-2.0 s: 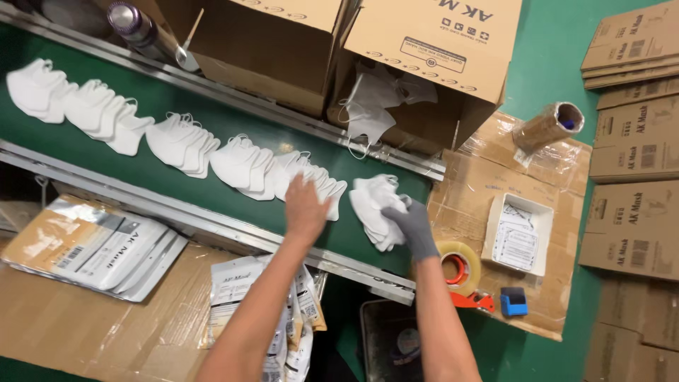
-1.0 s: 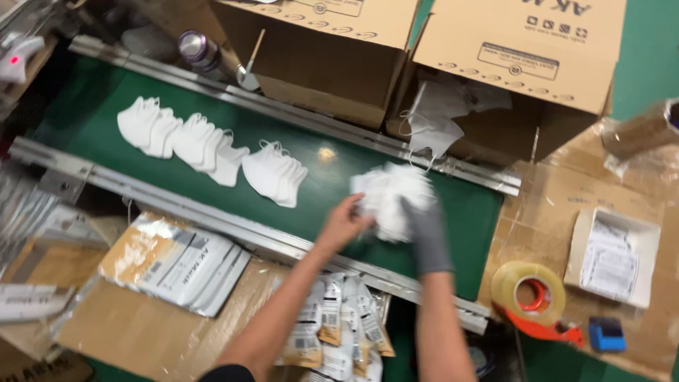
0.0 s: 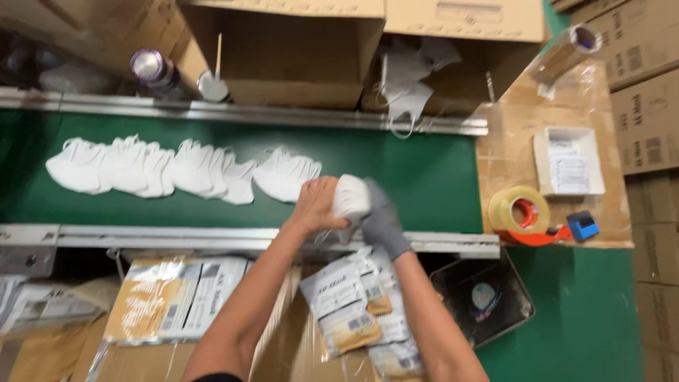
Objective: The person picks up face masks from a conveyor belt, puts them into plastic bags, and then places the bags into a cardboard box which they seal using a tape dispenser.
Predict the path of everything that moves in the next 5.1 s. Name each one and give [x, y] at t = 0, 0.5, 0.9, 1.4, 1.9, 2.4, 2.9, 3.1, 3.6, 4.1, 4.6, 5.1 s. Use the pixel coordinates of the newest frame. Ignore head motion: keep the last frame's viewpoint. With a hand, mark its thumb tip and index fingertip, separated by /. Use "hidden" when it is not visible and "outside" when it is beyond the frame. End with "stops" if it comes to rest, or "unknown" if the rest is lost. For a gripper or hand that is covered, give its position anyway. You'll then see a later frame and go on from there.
bunch of white face masks: [351, 198] [439, 131] [286, 253] [226, 281] [272, 316] hidden hidden hidden hidden hidden hidden hidden
bunch of white face masks: [285, 174] [285, 174] [285, 174] [285, 174] [285, 174] [285, 174] [285, 174] [285, 174] [285, 174] [335, 145] [310, 169] [248, 170]
white and orange plastic mask bag: [170, 299] [170, 299] [172, 296] [159, 305] [225, 298] [268, 239] [286, 312] [297, 290] [350, 318] stops
left hand: [345, 223]/[337, 180] [328, 253]/[315, 245] [225, 291]/[222, 291] [221, 304]/[213, 292] [248, 301]/[250, 300] [259, 313]/[277, 300] [279, 336]/[276, 327] [269, 291]/[267, 292] [280, 261]/[275, 246] [336, 187]/[327, 172] [313, 195]/[305, 178] [285, 217]/[279, 212]
right hand: [360, 212]/[363, 177] [341, 218]/[346, 191] [290, 255]/[297, 231] [245, 279]/[242, 272] [266, 290]/[280, 267] [266, 287]/[265, 269] [288, 348]/[292, 326] [297, 330]/[299, 322] [370, 189]/[389, 191] [339, 147]/[346, 145] [322, 159]/[337, 158] [268, 165]/[279, 156]

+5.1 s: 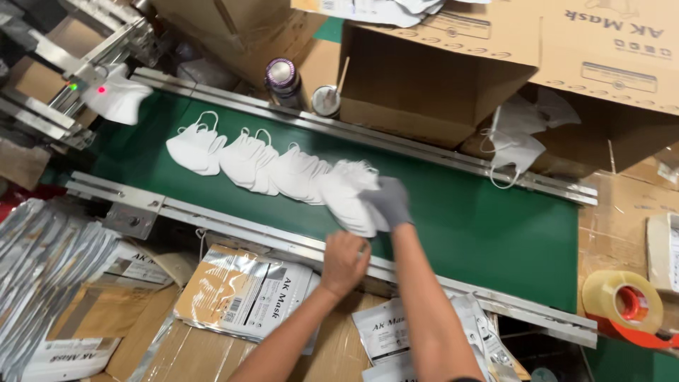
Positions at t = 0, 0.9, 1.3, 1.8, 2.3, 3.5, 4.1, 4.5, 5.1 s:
bunch of white face masks: [352, 197] [308, 202] [312, 211] [337, 230] [367, 249] [422, 194] [423, 240] [354, 276] [308, 310]
white and orange plastic mask bag: [242, 294] [242, 294] [242, 294] [242, 294] [242, 294] [242, 294] [242, 294] [242, 294] [230, 281]
single white face mask: [516, 151] [516, 151] [516, 151] [516, 151] [516, 151] [514, 177] hidden hidden hidden
left hand: [370, 251]/[366, 245] [310, 207]/[295, 181] [314, 231]/[293, 172] [343, 232]/[335, 202] [293, 248]/[288, 239] [409, 184]/[407, 181] [408, 258]/[404, 230] [260, 309]/[253, 306] [277, 281]/[276, 274]
right hand: [360, 196]/[369, 189] [319, 211]/[317, 184] [331, 220]/[347, 179] [339, 230]/[354, 201] [377, 244]/[381, 222] [512, 187]/[506, 189] [407, 255]/[423, 225] [367, 262]/[373, 251] [338, 299]/[342, 278]

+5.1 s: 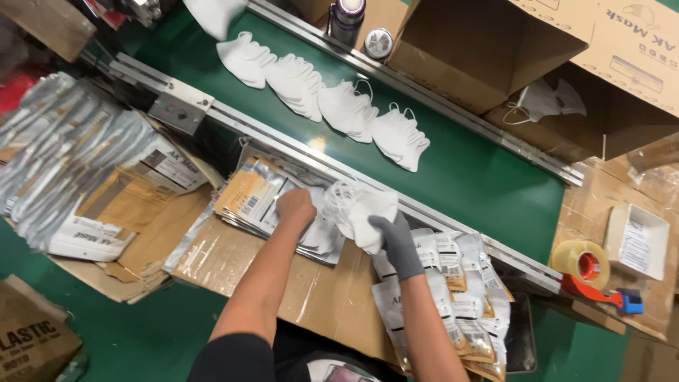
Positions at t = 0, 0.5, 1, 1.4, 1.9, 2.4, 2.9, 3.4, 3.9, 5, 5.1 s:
bunch of white face masks: [361, 212] [317, 206] [356, 237] hidden hidden hidden hidden hidden hidden hidden hidden
bunch of white face masks: [400, 138] [400, 138] [400, 138] [400, 138] [400, 138] [400, 138] [465, 131] [454, 124] [437, 131] [463, 143] [459, 137]
white and orange plastic mask bag: [265, 199] [262, 210] [325, 201] [365, 188] [355, 246] [392, 266] stops
left hand: [306, 208]/[304, 203] [303, 222]/[304, 217] [371, 214]/[371, 210] [366, 231]/[372, 246] [382, 229]/[380, 225] [374, 259]/[363, 229] [378, 185]/[379, 181] [383, 122]/[368, 92] [398, 129]/[395, 118] [355, 110]/[344, 92] [347, 106]/[338, 97]
right hand: [374, 219]/[375, 206] [330, 221]/[325, 212] [357, 221]/[370, 211] [365, 209]/[369, 199] [391, 238]/[399, 236] [429, 226]/[445, 231] [450, 138]/[451, 139] [446, 137]/[455, 128] [426, 139]/[429, 132] [457, 155]/[465, 143] [449, 144]/[460, 132]

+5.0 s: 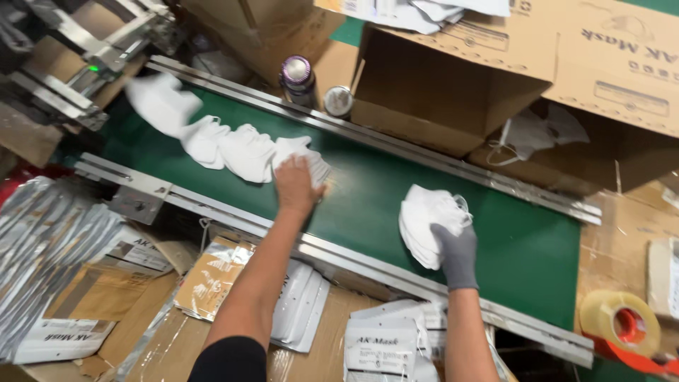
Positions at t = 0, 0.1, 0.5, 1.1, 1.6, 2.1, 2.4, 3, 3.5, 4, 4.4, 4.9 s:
bunch of white face masks: [432, 223] [423, 219] [323, 198] [304, 230] [326, 269] [297, 300] [317, 296] [275, 314] [318, 339] hidden hidden hidden
white and orange plastic mask bag: [228, 284] [228, 284] [228, 284] [228, 284] [228, 284] [246, 278] [243, 272] [235, 291] [333, 258] [335, 315] [317, 372] [391, 381]
left hand: [322, 187]/[308, 171] [317, 181]/[306, 174] [318, 219]/[306, 188] [320, 237]/[308, 189] [268, 301]/[262, 299] [293, 275]/[294, 274] [280, 285]/[283, 280] [270, 303]/[270, 294] [317, 322]/[305, 307] [299, 360]/[281, 336] [318, 351]/[312, 340] [355, 350]/[361, 320]
right hand: [436, 226]/[446, 210] [423, 217]/[437, 200] [341, 212]/[357, 174] [322, 235]/[334, 201] [342, 252]/[353, 233] [328, 283]/[333, 265] [347, 280]/[351, 263] [296, 318]/[298, 295] [341, 298]/[338, 290] [343, 331]/[348, 318] [315, 358]/[319, 349] [436, 344]/[463, 324]

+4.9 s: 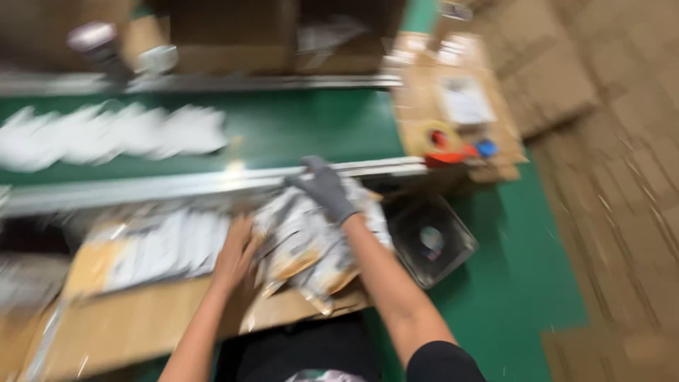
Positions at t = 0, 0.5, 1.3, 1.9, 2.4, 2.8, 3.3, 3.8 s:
stack of three open cardboard boxes: hidden outside outside outside [645, 251] [620, 270] [482, 332] [465, 305]
left hand: [257, 240]/[249, 219] [338, 229]/[317, 217] [465, 238]/[451, 226] [565, 252]/[560, 241] [664, 218]/[678, 211] [635, 225]/[653, 215] [455, 306]/[458, 306] [433, 294]/[432, 282]
right hand: [287, 180]/[302, 162] [443, 208]/[439, 206] [512, 316]/[509, 317] [603, 299]/[593, 307] [614, 247]/[607, 246] [570, 295]/[567, 293] [483, 364]/[471, 368] [434, 344]/[446, 361]

